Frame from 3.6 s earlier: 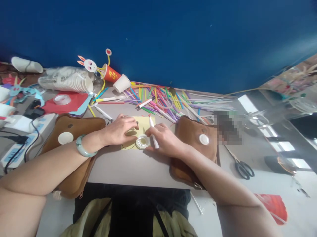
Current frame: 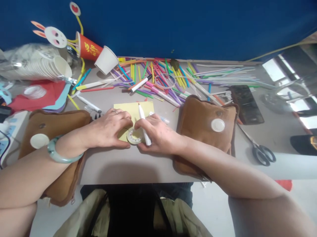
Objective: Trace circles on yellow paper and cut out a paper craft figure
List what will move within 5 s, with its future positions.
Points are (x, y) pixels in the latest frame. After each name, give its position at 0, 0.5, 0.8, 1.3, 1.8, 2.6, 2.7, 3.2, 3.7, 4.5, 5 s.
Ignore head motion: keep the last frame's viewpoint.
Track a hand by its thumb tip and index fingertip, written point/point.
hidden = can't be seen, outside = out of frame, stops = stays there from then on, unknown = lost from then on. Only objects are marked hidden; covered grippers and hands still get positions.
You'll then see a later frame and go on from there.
white marker pen: (144, 125) (145, 124) (146, 122) (147, 120) (162, 116) (154, 142) (152, 143) (150, 142) (149, 141) (148, 131) (146, 128)
left hand: (130, 143)/(129, 130) (135, 143)/(133, 128) (136, 142)/(135, 130) (135, 142)/(132, 132) stops
right hand: (141, 142)/(135, 130) (140, 141)/(137, 129) (141, 142)/(138, 128) (140, 142)/(140, 125) (149, 116)/(148, 109) (141, 137)/(143, 140) (140, 138)/(143, 141) (138, 138)/(140, 141) (136, 138)/(138, 140) (136, 134)/(139, 136) (135, 131)/(139, 135)

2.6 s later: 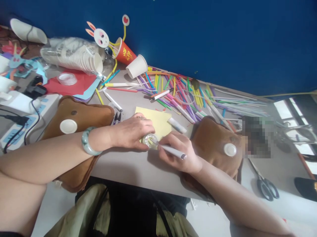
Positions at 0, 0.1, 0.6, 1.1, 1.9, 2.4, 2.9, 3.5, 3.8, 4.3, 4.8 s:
white marker pen: (172, 151) (170, 152) (167, 151) (167, 150) (168, 140) (166, 137) (165, 135) (160, 139) (156, 148) (158, 150) (179, 131)
right hand: (160, 144)/(161, 147) (158, 145)/(160, 148) (156, 144)/(158, 147) (155, 144)/(156, 146) (156, 140)/(157, 143) (155, 137)/(157, 141) (154, 137)/(156, 141) (153, 139)/(155, 143) (151, 142)/(154, 148) (152, 145)/(151, 149) (166, 132)/(167, 134)

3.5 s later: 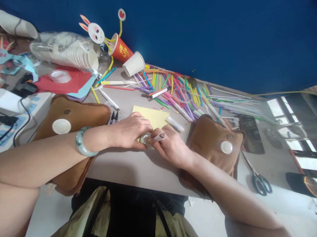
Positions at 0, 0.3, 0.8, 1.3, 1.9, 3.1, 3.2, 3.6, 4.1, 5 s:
white marker pen: (158, 138) (154, 147) (156, 149) (177, 130) (166, 146) (161, 129) (164, 130) (182, 128) (169, 130) (167, 130)
left hand: (148, 145)/(147, 139) (152, 148)/(146, 139) (151, 150)/(147, 138) (149, 146)/(148, 138) (151, 145)/(147, 139) (148, 145)/(146, 138) (148, 146)/(146, 138) (150, 145)/(150, 138) (148, 143)/(151, 132) (151, 145)/(153, 136)
right hand: (151, 138)/(153, 142) (149, 141)/(152, 148) (150, 144)/(149, 148) (164, 131)/(165, 133) (155, 139)/(153, 141) (150, 134)/(151, 139) (151, 135)/(153, 140) (170, 125)/(166, 121) (163, 128)/(157, 122) (157, 134)/(158, 126)

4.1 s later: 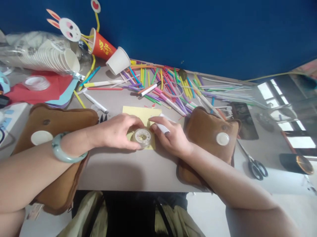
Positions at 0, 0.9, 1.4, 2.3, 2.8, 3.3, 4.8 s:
small roll of tape: (143, 138) (144, 140) (146, 141) (149, 142) stops
left hand: (141, 144)/(143, 133) (145, 146)/(145, 136) (145, 148)/(149, 136) (141, 148)/(145, 137) (142, 148)/(145, 137) (142, 148)/(147, 134) (144, 148)/(147, 134)
right hand: (154, 127)/(148, 121) (149, 134)/(150, 125) (151, 136)/(149, 128) (159, 133)/(155, 126) (154, 148)/(150, 133) (157, 149)/(149, 133) (163, 130)/(161, 121)

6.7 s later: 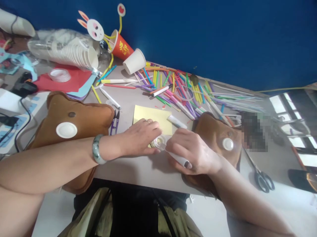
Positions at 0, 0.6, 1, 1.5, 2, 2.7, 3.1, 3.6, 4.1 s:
white marker pen: (178, 159) (169, 163) (168, 163) (164, 158) (166, 148) (169, 133) (170, 130) (175, 134) (171, 149)
left hand: (160, 150)/(157, 137) (158, 146)/(157, 137) (158, 146)/(157, 138) (156, 144)/(156, 138) (158, 146)/(157, 138) (160, 150)/(158, 137) stops
right hand: (168, 154)/(169, 156) (162, 158)/(165, 158) (162, 154)/(166, 158) (158, 154)/(167, 156) (160, 144)/(166, 150) (160, 136)/(165, 141) (159, 133)/(165, 141) (162, 137)/(165, 139) (164, 144)/(166, 148)

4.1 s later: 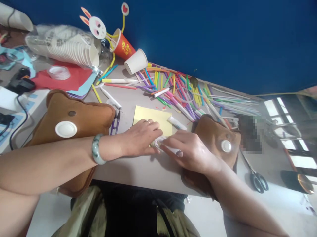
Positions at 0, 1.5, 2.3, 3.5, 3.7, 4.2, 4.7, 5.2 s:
white marker pen: (172, 150) (189, 161) (181, 154) (193, 148) (212, 135) (196, 114) (175, 119) (198, 118)
small roll of tape: (159, 143) (161, 144) (160, 144) (161, 143) (160, 144) (160, 127) (157, 120) (151, 114)
left hand: (160, 150)/(158, 139) (161, 152)/(158, 139) (161, 152)/(158, 139) (161, 150)/(157, 139) (160, 152)/(159, 139) (163, 134)/(160, 125) (160, 128)/(157, 116) (154, 124)/(153, 109)
right hand: (165, 145)/(167, 149) (174, 152)/(182, 160) (169, 147)/(173, 154) (177, 144)/(177, 148) (200, 131)/(196, 128) (188, 115)/(182, 108) (171, 133)/(167, 122) (190, 117)/(185, 109)

